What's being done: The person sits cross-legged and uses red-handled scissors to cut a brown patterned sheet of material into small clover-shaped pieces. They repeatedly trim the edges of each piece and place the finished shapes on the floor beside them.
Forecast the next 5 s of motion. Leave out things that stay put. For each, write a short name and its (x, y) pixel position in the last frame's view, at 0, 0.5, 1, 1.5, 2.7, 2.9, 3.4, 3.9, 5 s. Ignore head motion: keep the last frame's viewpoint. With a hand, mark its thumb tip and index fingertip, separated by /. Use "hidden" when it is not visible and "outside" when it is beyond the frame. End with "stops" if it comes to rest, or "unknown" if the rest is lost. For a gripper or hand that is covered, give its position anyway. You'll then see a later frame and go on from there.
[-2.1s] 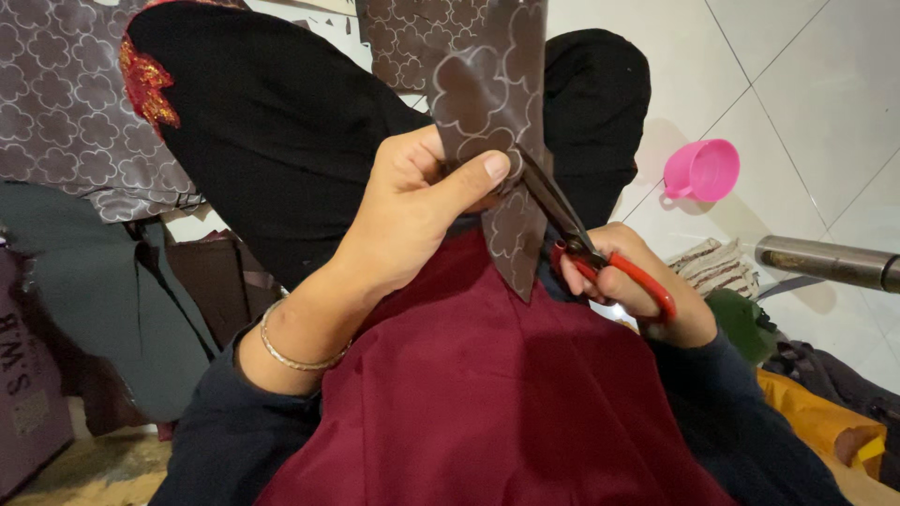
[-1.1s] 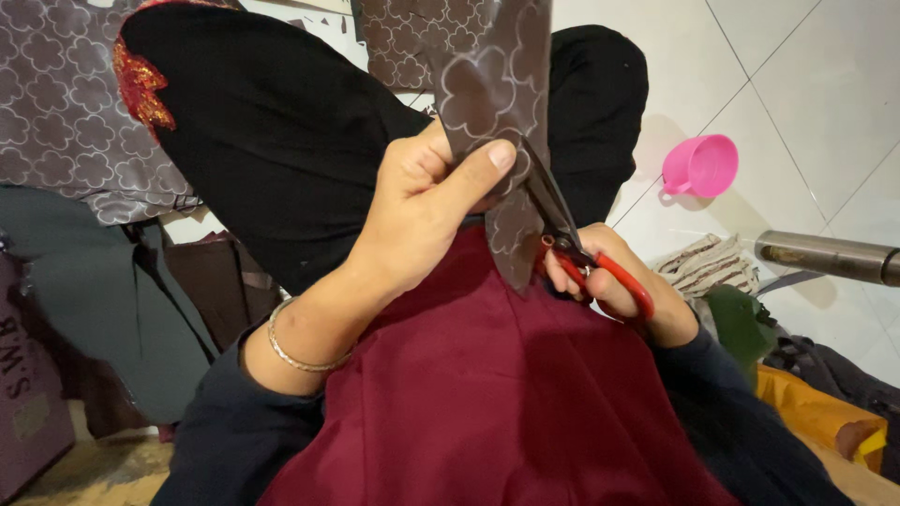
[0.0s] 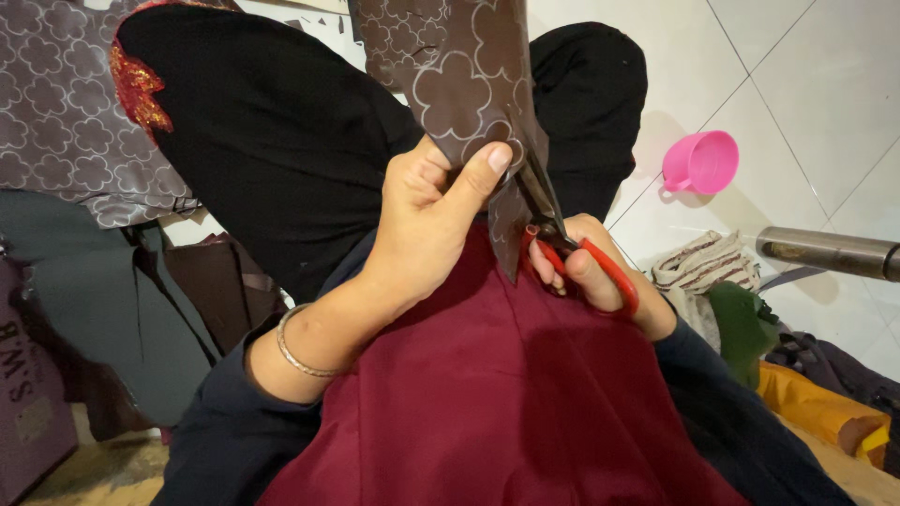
red-handled scissors: (555, 239) (554, 240) (552, 244) (555, 244) (592, 237) (593, 237) (573, 239) (566, 240) (574, 248)
brown patterned sheet: (475, 105) (481, 106) (488, 111) (488, 111) (513, 97) (516, 101) (504, 94) (508, 105) (525, 111)
left hand: (497, 154)/(514, 150) (499, 157)/(515, 145) (506, 166)/(515, 165) (505, 171)/(514, 167) (486, 114)/(494, 132) (493, 114)/(498, 138) (499, 148)/(501, 130) (498, 158)/(504, 138) (507, 154)/(515, 151)
right hand: (586, 263)/(558, 281) (582, 269)/(559, 281) (579, 276)/(554, 286) (578, 278)/(562, 282) (627, 288)/(578, 274) (629, 287)/(578, 274) (587, 285)/(554, 265) (593, 288)/(554, 270) (625, 289)/(570, 287)

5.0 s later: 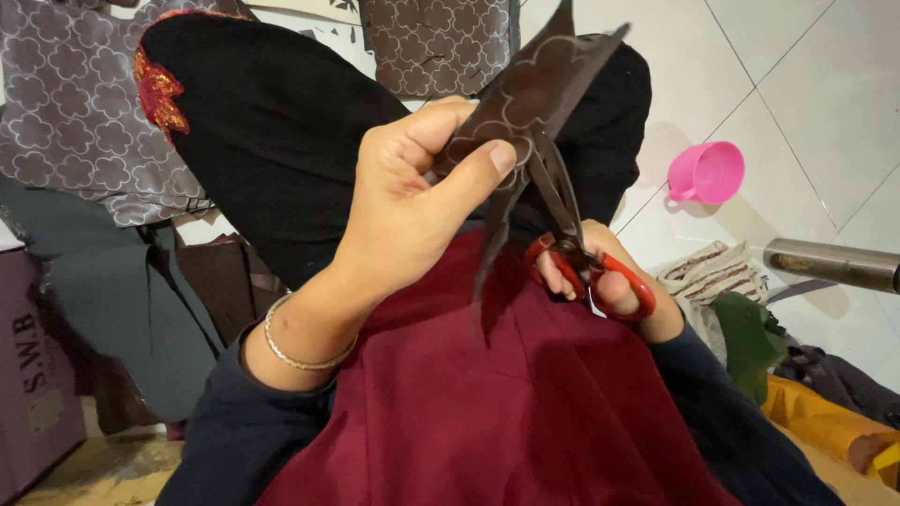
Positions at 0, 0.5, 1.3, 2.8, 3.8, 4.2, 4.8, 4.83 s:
red-handled scissors: (572, 249) (572, 242) (606, 227) (593, 268) (573, 241) (573, 248) (604, 251) (604, 250)
brown patterned sheet: (523, 112) (533, 113) (531, 114) (715, 161) (634, 162) (618, 171) (627, 149) (626, 146)
left hand: (506, 154)/(514, 151) (514, 158)/(519, 166) (511, 155)/(519, 146) (643, 164)/(695, 140) (596, 139)/(615, 102) (585, 136)/(589, 106) (579, 144)/(584, 114) (580, 144)/(585, 113)
right hand: (621, 287)/(570, 288) (614, 285)/(581, 277) (610, 283)/(595, 241) (574, 293)/(560, 277) (554, 264)/(545, 266) (556, 271)/(551, 276) (598, 276)/(570, 263) (600, 275)/(570, 265)

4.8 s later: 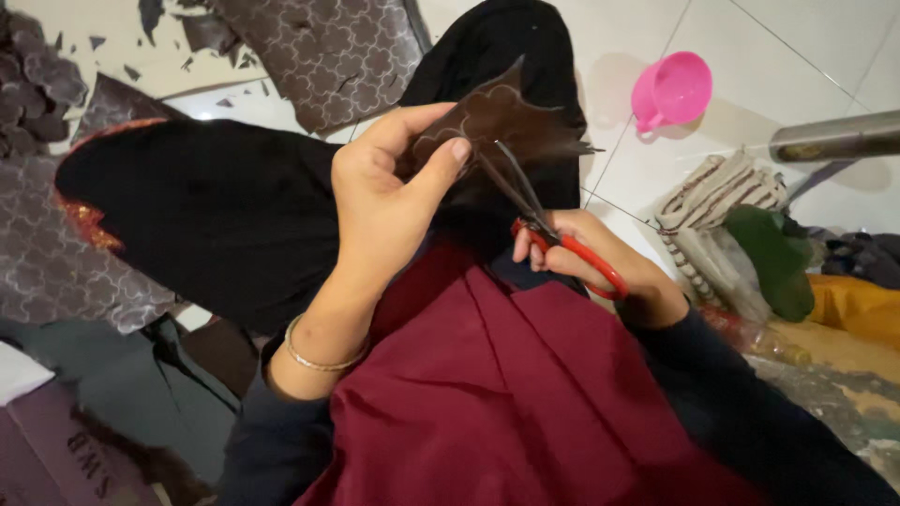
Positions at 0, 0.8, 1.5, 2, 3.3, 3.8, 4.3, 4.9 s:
red-handled scissors: (546, 229) (542, 228) (535, 221) (530, 220) (531, 211) (541, 207) (530, 181) (492, 198)
brown patterned sheet: (509, 129) (503, 145) (505, 155) (500, 154) (499, 147) (489, 147) (490, 119) (474, 127)
left hand: (461, 144)/(457, 111) (466, 174)/(449, 97) (471, 188)/(407, 61) (467, 185)/(387, 54) (463, 181)/(392, 54) (457, 184)/(389, 36) (453, 156)/(376, 28) (441, 138)/(432, 133)
right hand: (543, 258)/(523, 252) (544, 263)/(528, 252) (556, 261)/(525, 254) (552, 251)/(537, 254) (549, 239)/(550, 246) (556, 239)/(568, 231) (549, 205)/(551, 227) (509, 232)/(490, 242)

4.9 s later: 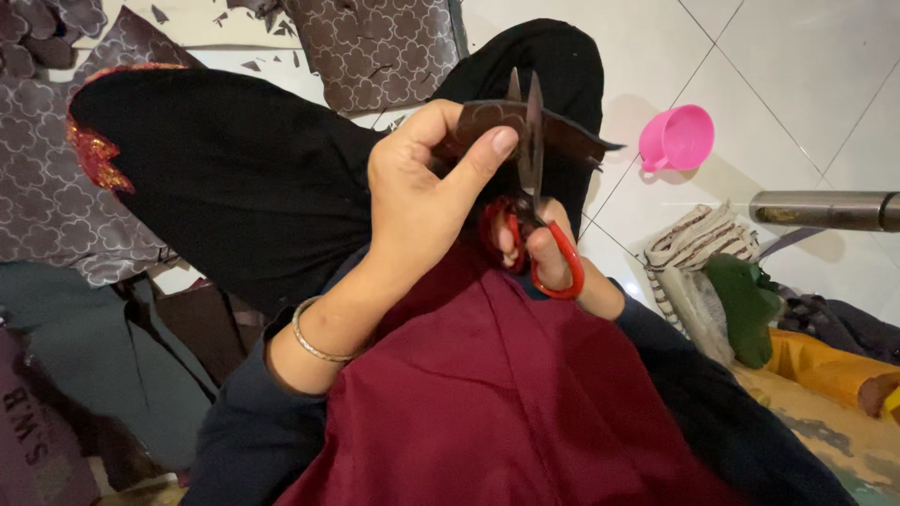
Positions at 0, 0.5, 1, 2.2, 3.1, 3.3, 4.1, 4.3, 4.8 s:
red-handled scissors: (529, 205) (543, 209) (544, 209) (575, 208) (569, 208) (562, 216) (551, 211) (545, 210) (537, 212)
brown patterned sheet: (541, 134) (537, 149) (536, 154) (531, 162) (530, 156) (532, 164) (540, 160) (539, 157) (535, 132)
left hand: (510, 138)/(497, 132) (503, 147)/(496, 153) (502, 152)/(499, 151) (497, 165)/(479, 174) (497, 152)/(481, 169) (501, 159)/(485, 179) (500, 152)/(482, 174) (500, 153)/(483, 174) (500, 154)/(472, 178)
right hand: (547, 239)/(513, 248) (553, 248)/(532, 241) (557, 248)/(539, 238) (590, 252)/(589, 234) (584, 253)/(564, 240) (589, 259)/(547, 245) (572, 248)/(555, 249) (564, 245)/(549, 253) (555, 246)/(536, 255)

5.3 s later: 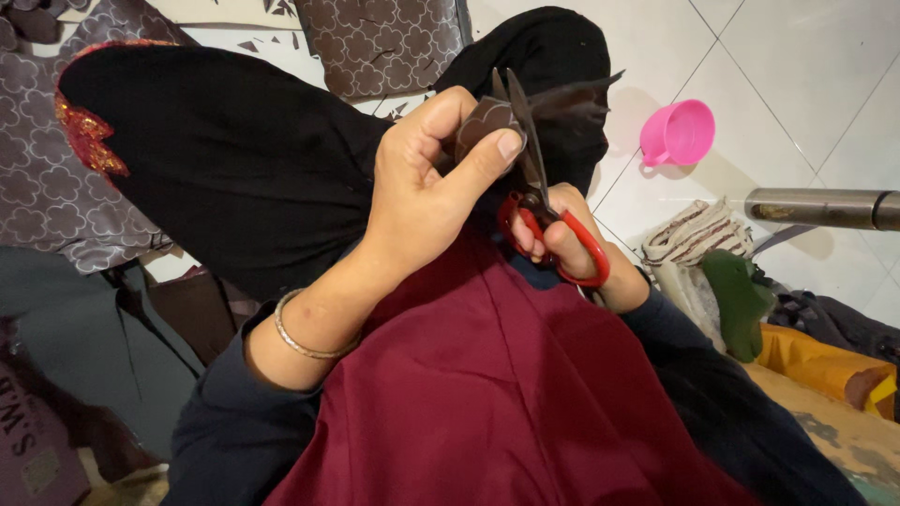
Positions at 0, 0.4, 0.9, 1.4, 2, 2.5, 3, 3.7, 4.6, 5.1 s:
red-handled scissors: (539, 202) (538, 204) (570, 167) (538, 187) (529, 194) (531, 197) (530, 197) (567, 171) (588, 158) (589, 161)
brown patterned sheet: (551, 107) (550, 100) (505, 149) (437, 224) (437, 224) (437, 224) (437, 224) (437, 224) (437, 224) (468, 175)
small brown clover-shaped piece: hidden hidden (472, 129) (469, 123) (473, 129) (474, 127) (473, 130) (431, 85) hidden hidden
left hand: (513, 137)/(476, 162) (513, 139)/(482, 163) (488, 141)/(478, 125) (483, 134)/(480, 131) (485, 141)/(471, 152) (488, 139)/(478, 144) (487, 140)/(478, 146) (420, 89)/(439, 67) unknown
right hand: (567, 232)/(537, 248) (564, 230)/(539, 248) (577, 221)/(529, 200) (537, 234)/(510, 206) (544, 241)/(519, 230) (548, 240)/(532, 238) (548, 238)/(531, 238) (575, 209)/(545, 220) (598, 183)/(563, 200) (582, 179)/(563, 192)

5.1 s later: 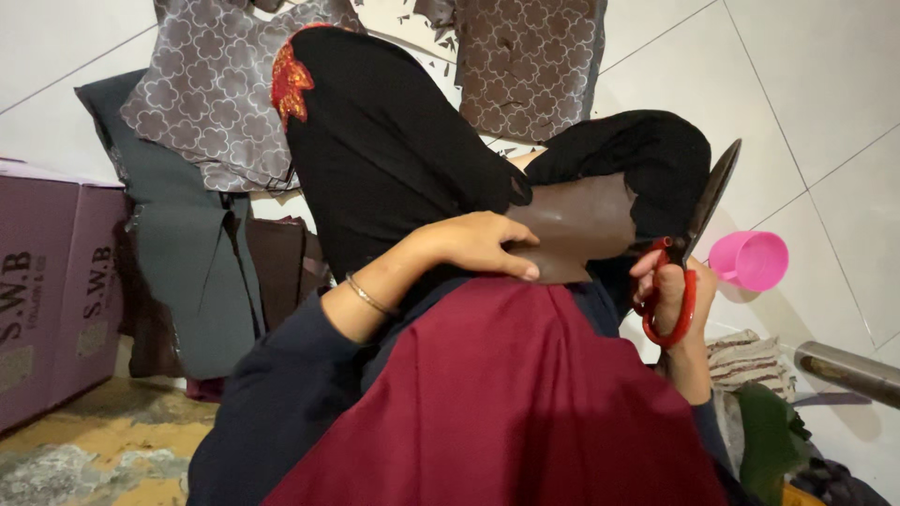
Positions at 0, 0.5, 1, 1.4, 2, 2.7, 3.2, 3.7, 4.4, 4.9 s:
red-handled scissors: (681, 253) (690, 219) (656, 183) (713, 180) (692, 122) (682, 194) (587, 255) (586, 250) (564, 246) (552, 238)
brown patterned sheet: (574, 225) (563, 161) (551, 192) (589, 156) (599, 193) (441, 79) (483, 94) (423, 89) (353, 110) (327, 105)
left hand: (530, 276)/(533, 237) (487, 136)/(516, 144) (455, 116)/(514, 151) (488, 143)/(509, 133) (507, 222)/(497, 233) (511, 121)/(511, 124) (495, 134)/(506, 135) (505, 124)/(518, 126) (482, 138)/(492, 160) (480, 143)/(487, 146)
right hand: (671, 266)/(642, 273) (655, 237)/(641, 229) (585, 212)/(613, 197) (633, 197)/(667, 188) (692, 139)/(726, 123) (628, 231)/(635, 202) (549, 276)/(564, 246) (551, 273)/(563, 242) (535, 275)/(544, 248) (522, 269)/(533, 242)

